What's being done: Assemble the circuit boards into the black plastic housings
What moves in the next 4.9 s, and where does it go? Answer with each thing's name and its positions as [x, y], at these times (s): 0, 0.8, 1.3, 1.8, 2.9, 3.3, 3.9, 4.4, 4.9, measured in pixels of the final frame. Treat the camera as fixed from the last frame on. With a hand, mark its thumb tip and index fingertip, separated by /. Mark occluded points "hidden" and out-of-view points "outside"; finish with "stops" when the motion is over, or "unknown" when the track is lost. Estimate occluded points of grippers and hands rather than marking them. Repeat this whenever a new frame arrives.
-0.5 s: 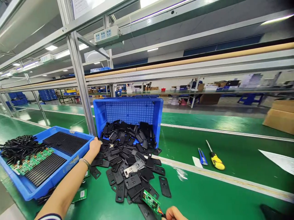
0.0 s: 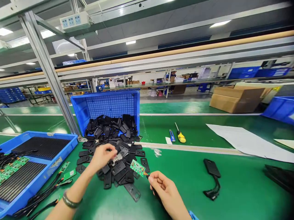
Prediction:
green circuit board with cable: [138, 168] [136, 174] [134, 177] [132, 178] [135, 182] [137, 185] [137, 188] [133, 182] [132, 176]
black plastic housing: [112, 153] [135, 174] [134, 178] [133, 179] [134, 182] [136, 185] [136, 188] [133, 182] [133, 176]
left hand: [115, 151]/[114, 152] [137, 178]/[135, 165] [134, 172]/[135, 170] [133, 171]/[132, 167] [143, 182]/[143, 179] [143, 188]/[145, 190] [142, 191]/[144, 194] [138, 179]/[139, 177] [141, 184]/[139, 175]
right hand: [149, 176]/[149, 183] [147, 181]/[150, 188] [141, 188]/[145, 196] [139, 189]/[145, 201] [142, 183]/[138, 180] [142, 184]/[139, 185] [141, 186]/[140, 188] [150, 164]/[150, 169] [142, 163]/[145, 162]

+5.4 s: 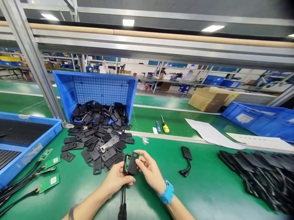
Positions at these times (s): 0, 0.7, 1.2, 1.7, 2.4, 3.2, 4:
green circuit board with cable: [50, 183] [50, 183] [50, 183] [51, 184] [142, 155] [129, 154] [125, 160]
black plastic housing: [126, 164] [130, 168] [133, 161] [162, 157] stops
black plastic housing: hidden hidden hidden hidden hidden [93, 131] [124, 161]
left hand: [138, 178]/[135, 167] [138, 177]/[138, 170] [138, 184]/[132, 154] [41, 190]/[55, 174] [107, 137]/[111, 134] [99, 135]/[97, 130] [127, 163]/[125, 152]
right hand: [136, 158]/[134, 152] [136, 158]/[132, 160] [135, 164]/[135, 148] [142, 164]/[139, 152] [137, 163]/[130, 162] [139, 164]/[131, 156] [136, 168]/[132, 167]

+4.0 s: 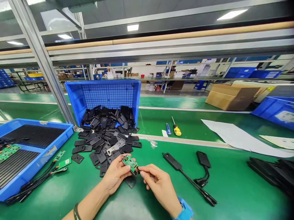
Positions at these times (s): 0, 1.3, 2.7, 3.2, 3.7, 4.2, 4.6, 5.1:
green circuit board with cable: [130, 163] [126, 167] [130, 177] [131, 178] [129, 168] [125, 164] [132, 168] hidden
black plastic housing: [129, 164] [127, 167] [129, 177] [130, 178] [128, 168] [124, 164] [132, 169] [136, 171]
black plastic housing cover: [136, 144] [136, 144] [136, 144] [136, 144] [136, 144] [139, 148] [142, 169] [137, 172]
left hand: [131, 166]/[130, 155] [127, 161]/[127, 160] [135, 184]/[139, 179] [135, 185]/[140, 180] [137, 173]/[136, 168] [134, 167]/[132, 160] [143, 187]/[141, 174] [146, 185]/[144, 176]
right hand: [140, 172]/[137, 171] [133, 173]/[133, 184] [136, 176]/[133, 176] [135, 176]/[135, 180] [150, 143]/[151, 142] [144, 146]/[140, 146] [145, 160]/[147, 160] [141, 162]/[141, 161]

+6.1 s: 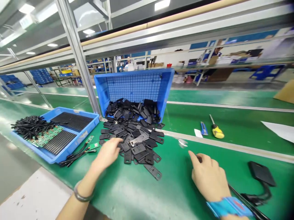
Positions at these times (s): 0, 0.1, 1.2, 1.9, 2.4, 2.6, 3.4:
green circuit board with cable: [94, 146] [99, 145] [162, 135] [146, 149] [147, 149] [147, 149] [145, 154]
black plastic housing: [200, 159] [208, 163] stops
black plastic housing: hidden hidden hidden [142, 146] [147, 148] [145, 145] [146, 151]
left hand: [116, 150]/[122, 142] [96, 149]/[101, 144] [133, 119]/[132, 116] [143, 139]/[148, 141] [153, 155]/[148, 140] [148, 149]/[145, 138] [149, 148]/[148, 143]
right hand: [197, 165]/[190, 153] [188, 165]/[181, 153] [183, 157]/[174, 146] [177, 164]/[167, 155] [171, 166]/[164, 158] [171, 166]/[164, 158] [163, 172]/[156, 165]

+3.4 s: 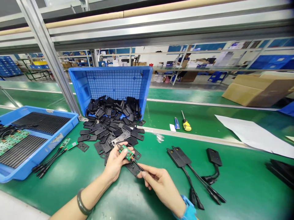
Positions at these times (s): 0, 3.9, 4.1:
green circuit board with cable: [127, 153] [133, 157] [129, 152]
black plastic housing: [125, 152] [133, 160] [129, 154]
left hand: [128, 149]/[127, 143] [144, 160]/[139, 157] [137, 156]/[137, 152]
right hand: [141, 171]/[135, 164] [136, 160]/[136, 160] [151, 143]/[149, 145]

